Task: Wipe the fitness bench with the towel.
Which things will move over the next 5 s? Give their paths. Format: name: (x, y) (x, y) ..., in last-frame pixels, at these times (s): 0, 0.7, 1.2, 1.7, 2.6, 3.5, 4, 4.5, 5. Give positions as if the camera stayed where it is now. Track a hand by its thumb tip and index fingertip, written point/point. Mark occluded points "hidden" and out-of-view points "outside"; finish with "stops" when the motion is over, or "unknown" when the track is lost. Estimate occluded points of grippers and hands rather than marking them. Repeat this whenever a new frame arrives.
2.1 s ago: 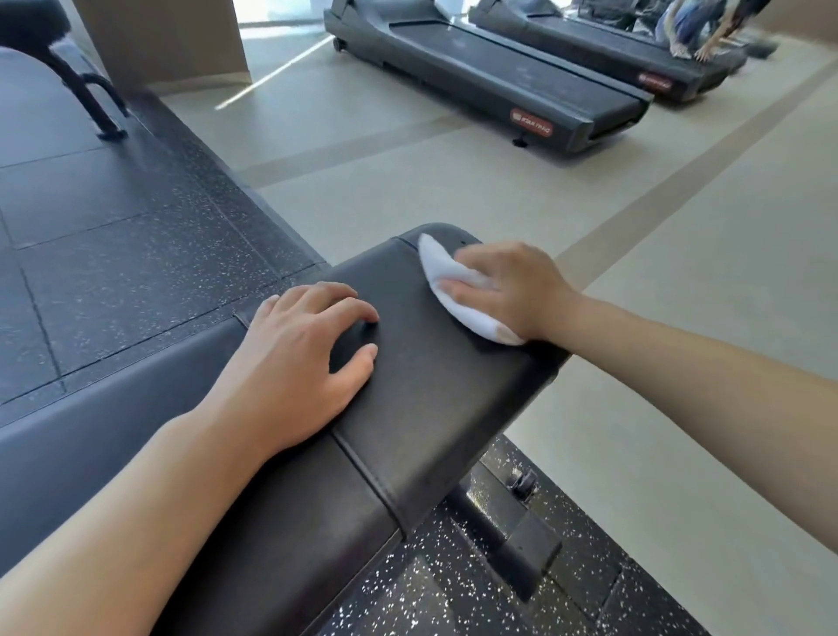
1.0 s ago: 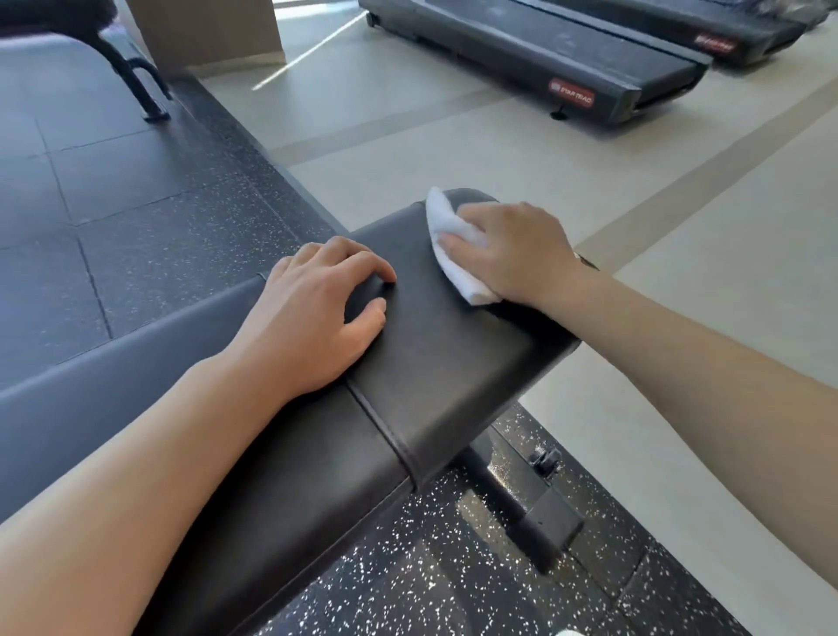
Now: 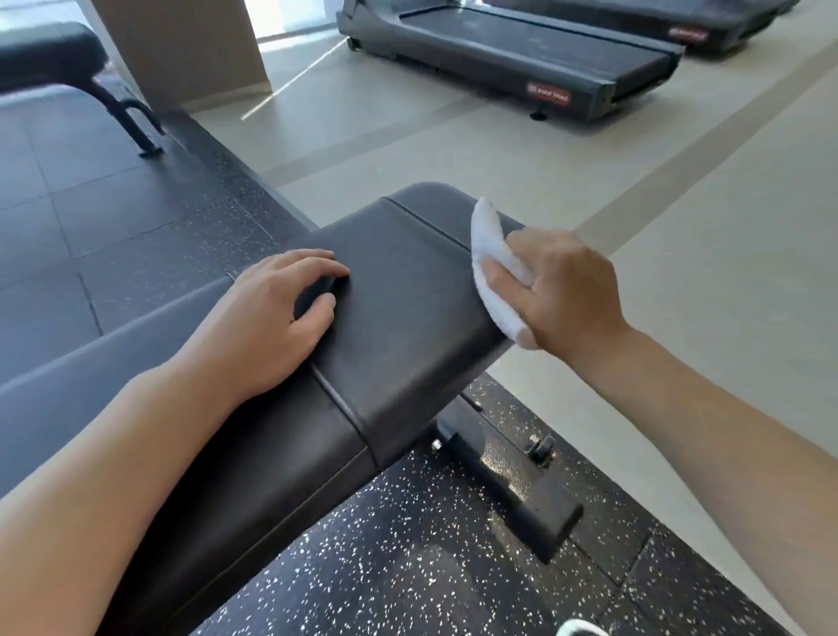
white towel: (498, 269) (392, 194) (393, 176) (354, 171) (450, 150) (417, 155) (358, 48) hidden hidden
left hand: (328, 299)/(348, 272) (331, 296)/(349, 267) (330, 292)/(350, 262) (330, 291)/(349, 261) (327, 294)/(346, 267) (325, 290)/(340, 273) (316, 301)/(318, 274) unknown
right hand: (492, 256)/(523, 276) (375, 200)/(399, 193) (393, 168)/(412, 185) (355, 182)/(379, 190) (440, 122)/(458, 126) (411, 147)/(436, 158) (349, 30)/(400, 50) unknown

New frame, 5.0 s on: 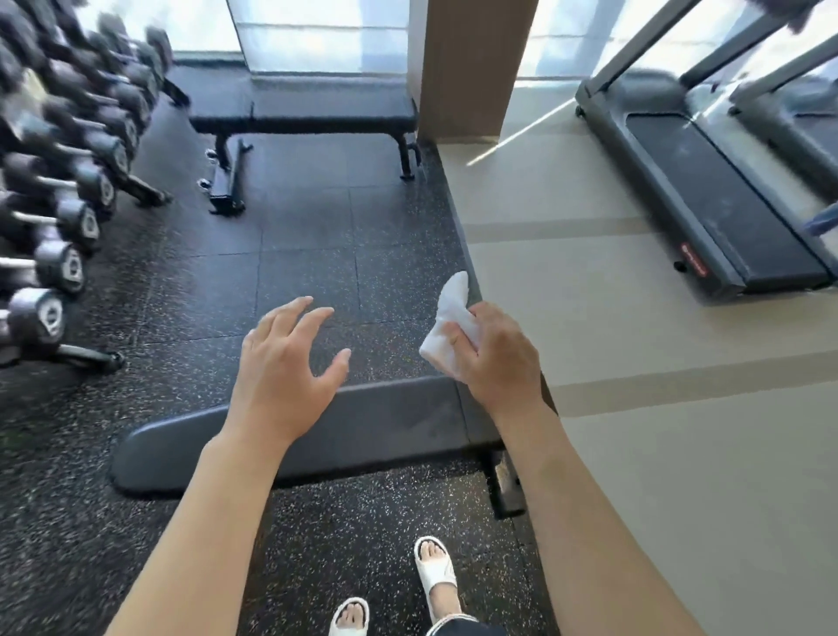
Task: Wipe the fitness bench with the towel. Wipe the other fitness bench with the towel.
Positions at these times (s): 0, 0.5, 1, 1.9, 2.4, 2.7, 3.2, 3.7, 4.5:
white towel: (452, 324) (270, 272) outside outside outside outside outside outside outside
left hand: (344, 353)/(328, 310) (95, 399)/(41, 365) outside unknown
right hand: (457, 321)/(473, 331) (272, 268)/(299, 276) outside/(0, 403) outside outside outside outside outside outside

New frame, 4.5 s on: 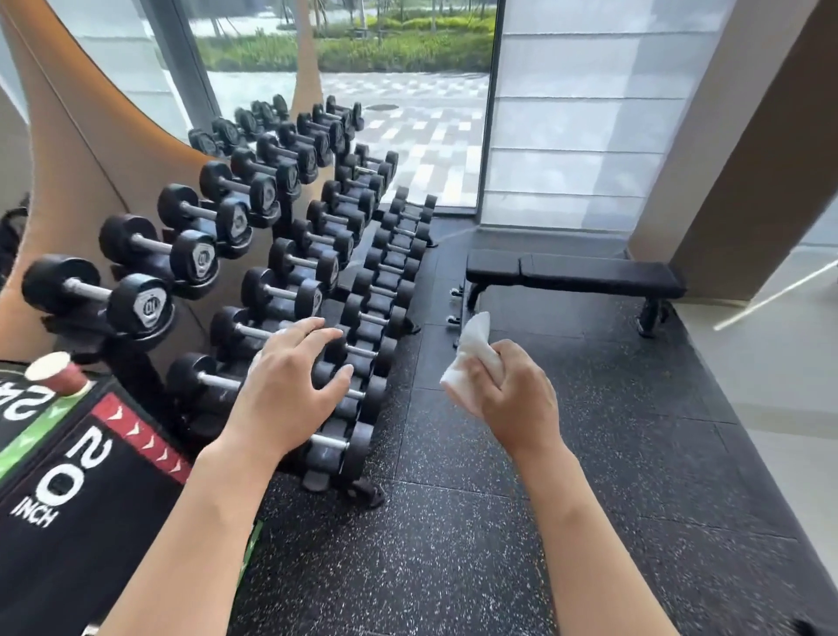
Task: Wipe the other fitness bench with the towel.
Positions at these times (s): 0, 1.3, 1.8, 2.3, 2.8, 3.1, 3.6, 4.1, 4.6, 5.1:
white towel: (473, 359) (551, 244) (579, 215) (587, 182) (550, 155) (531, 152) (527, 143) (531, 127) (516, 127) (509, 144)
left hand: (346, 369)/(337, 331) (498, 229)/(499, 218) (534, 202)/(534, 196) (547, 169)/(546, 165) (517, 146)/(518, 144) (500, 143)/(501, 139) (499, 138)/(499, 135) (503, 126)/(500, 121) (491, 123)/(490, 119) (483, 140)/(482, 142)
right hand: (474, 358)/(486, 372) (553, 239)/(561, 249) (581, 211)/(588, 220) (590, 179)/(596, 186) (550, 150)/(557, 159) (532, 146)/(538, 155) (527, 140)/(533, 146) (531, 126)/(537, 130) (517, 124)/(521, 130) (510, 141)/(512, 145)

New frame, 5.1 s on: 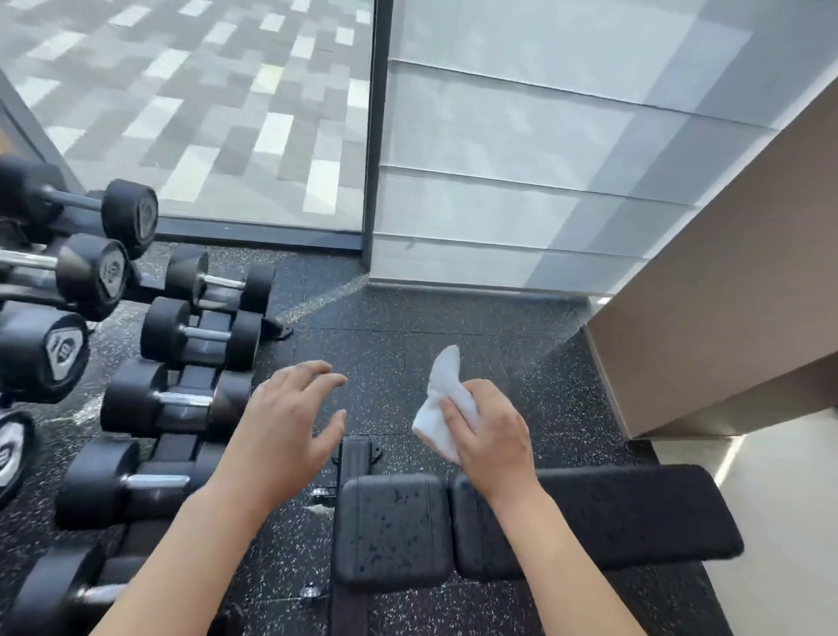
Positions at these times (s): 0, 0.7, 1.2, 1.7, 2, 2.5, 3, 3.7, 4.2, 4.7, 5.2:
white towel: (445, 401) (412, 452) (364, 482) (400, 487) (337, 495) (377, 483) (365, 578) (358, 515) (411, 568) (416, 505) (417, 456)
left hand: (342, 414)/(340, 385) (355, 494)/(354, 467) (348, 546)/(343, 509) (345, 547)/(337, 513) (342, 552)/(335, 521) (344, 568)/(335, 534) (351, 592)/(333, 543) (357, 583)/(338, 533) (381, 535)/(380, 503) (391, 533)/(389, 504) (390, 532)/(389, 502)
right hand: (449, 395)/(459, 403) (414, 453)/(417, 441) (362, 489)/(370, 481) (403, 494)/(409, 489) (339, 504)/(347, 502) (377, 489)/(385, 489) (381, 585)/(376, 576) (366, 521)/(369, 516) (417, 585)/(418, 572) (418, 510)/(425, 512) (417, 458)/(424, 460)

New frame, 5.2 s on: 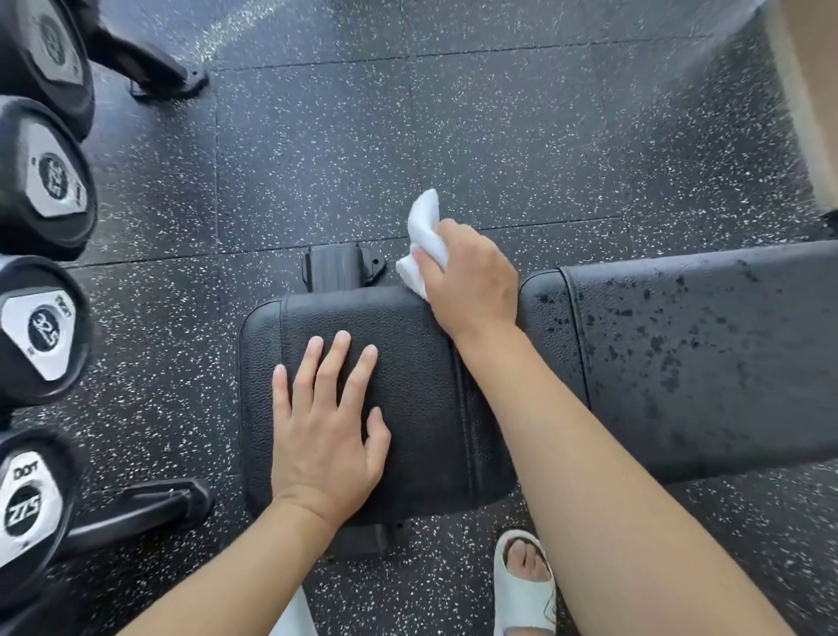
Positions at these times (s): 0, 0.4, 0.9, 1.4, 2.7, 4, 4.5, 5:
white towel: (423, 240) (430, 359) (414, 300) (200, 335) (511, 403) (549, 430) (507, 245) (599, 396)
left hand: (370, 408)/(362, 347) (370, 410)/(363, 347) (373, 410)/(365, 349) (238, 489)/(254, 434) (418, 422)/(434, 373) (483, 400)/(482, 340) (483, 400)/(483, 342) (491, 398)/(480, 346)
right hand: (420, 244)/(441, 248) (437, 367)/(450, 364) (415, 307)/(434, 314) (206, 350)/(229, 347) (523, 419)/(533, 413) (565, 455)/(565, 436) (515, 255)/(531, 256) (620, 410)/(634, 410)

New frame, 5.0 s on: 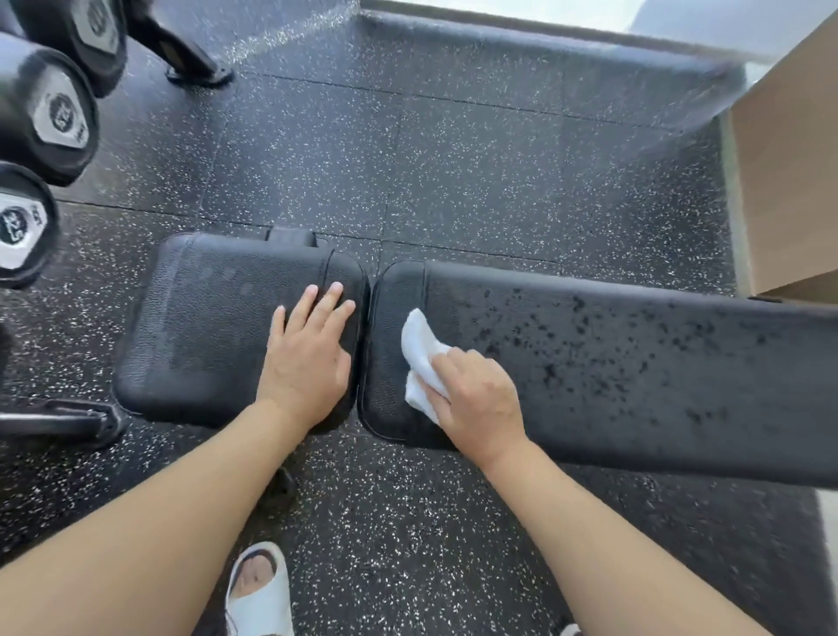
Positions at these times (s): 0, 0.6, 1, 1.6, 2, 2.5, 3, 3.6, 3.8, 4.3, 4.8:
white towel: (423, 362) (450, 250) (446, 363) (437, 389) (446, 319) (535, 427) (432, 368) (435, 235) (403, 362) (399, 257) (412, 300)
left hand: (336, 345)/(343, 305) (365, 348)/(354, 303) stops
right hand: (438, 377)/(448, 379) (453, 257)/(466, 255) (456, 372)/(464, 373) (451, 398)/(452, 389) (447, 329)/(463, 316) (537, 436)/(543, 418) (440, 380)/(445, 367) (435, 239)/(449, 245) (425, 380)/(428, 370) (405, 275)/(417, 271) (418, 313)/(431, 312)

